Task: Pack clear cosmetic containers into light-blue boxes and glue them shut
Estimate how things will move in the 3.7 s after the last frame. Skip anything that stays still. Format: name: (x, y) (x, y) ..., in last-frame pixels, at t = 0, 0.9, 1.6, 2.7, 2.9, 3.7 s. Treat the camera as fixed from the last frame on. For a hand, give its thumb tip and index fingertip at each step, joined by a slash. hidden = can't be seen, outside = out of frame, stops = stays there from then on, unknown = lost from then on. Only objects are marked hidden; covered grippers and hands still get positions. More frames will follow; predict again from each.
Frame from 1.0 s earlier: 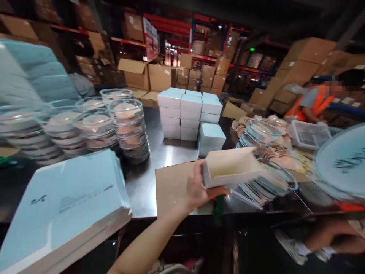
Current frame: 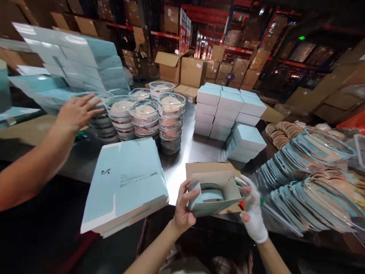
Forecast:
light-blue cardboard box: (214, 194) (204, 197) (216, 229) (211, 234) (213, 238) (211, 238)
green hot glue gun: (257, 208) (249, 197) (238, 232) (241, 190) stops
left hand: (194, 227)/(196, 193) (197, 207)/(191, 196) (215, 216)/(210, 208) (206, 216)/(199, 208) (205, 214)/(196, 204) (208, 211)/(205, 208)
right hand: (246, 218)/(239, 189) (247, 206)/(251, 213) (230, 240)/(232, 239) (239, 197)/(237, 196) (232, 201)/(224, 199) (227, 226)/(222, 212)

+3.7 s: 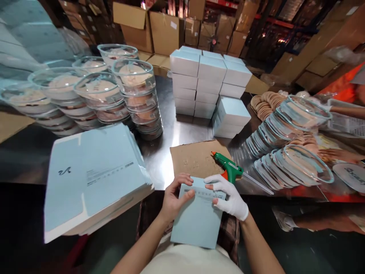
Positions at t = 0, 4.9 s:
light-blue cardboard box: (198, 213) (240, 99)
light-blue cardboard box: (94, 174) (200, 200)
left hand: (194, 190)/(191, 187) (191, 224)/(186, 202)
right hand: (213, 199)/(207, 188) (215, 183)/(214, 176)

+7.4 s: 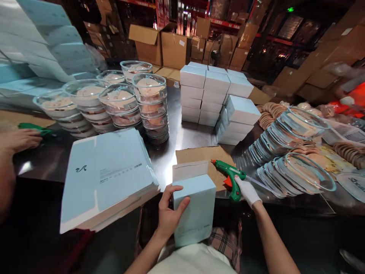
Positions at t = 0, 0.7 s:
light-blue cardboard box: (194, 207) (194, 216)
right hand: (233, 172)/(232, 181) (209, 208)/(200, 195)

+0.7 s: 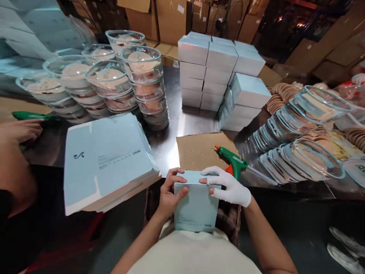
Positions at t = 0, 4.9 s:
light-blue cardboard box: (196, 202) (216, 172)
bunch of clear cosmetic containers: (317, 160) (270, 152)
left hand: (187, 187)/(184, 182) (211, 201)/(193, 160)
right hand: (211, 194)/(202, 182) (264, 177)/(274, 132)

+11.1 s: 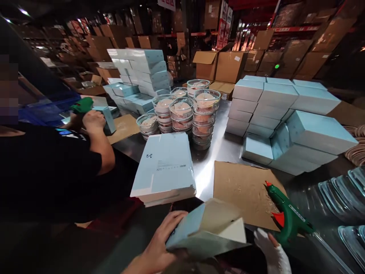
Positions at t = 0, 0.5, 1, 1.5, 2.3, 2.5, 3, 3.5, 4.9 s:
light-blue cardboard box: (206, 230) (245, 230) (240, 237) (214, 218) (233, 240) (233, 237) (227, 232) (232, 241) (238, 206)
green hot glue gun: (289, 213) (289, 213) (289, 213) (289, 213) (306, 247) (269, 259) (283, 237) (281, 207) (320, 228)
left hand: (191, 255)/(192, 215) (213, 263)/(213, 200) (211, 255)/(223, 230) (204, 227)/(203, 212) (233, 224)/(230, 215) (235, 227)/(232, 217) (226, 223)/(223, 214) (226, 228)/(224, 217) unknown

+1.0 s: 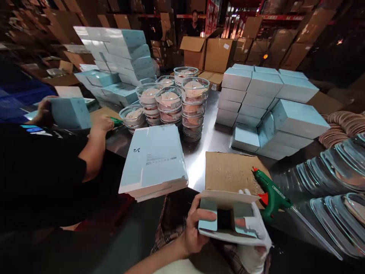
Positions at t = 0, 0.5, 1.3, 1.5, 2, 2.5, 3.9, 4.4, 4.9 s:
light-blue cardboard box: (229, 218) (205, 204) (225, 222) (225, 219) (220, 216) (224, 222) (233, 193) (240, 189) (246, 186)
green hot glue gun: (272, 192) (272, 192) (284, 219) (255, 233) (266, 213) (265, 188) (296, 202) stops
left hand: (203, 238)/(213, 214) (196, 214)/(195, 201) (223, 208)/(220, 200) (225, 211)/(223, 202) (217, 208)/(214, 200) (217, 212)/(215, 203) unknown
right hand: (249, 221)/(240, 201) (266, 206)/(274, 216) (262, 224)/(259, 224) (242, 238)/(246, 238) (253, 223)/(257, 226) (259, 193)/(259, 193) (274, 217)/(269, 201) unknown

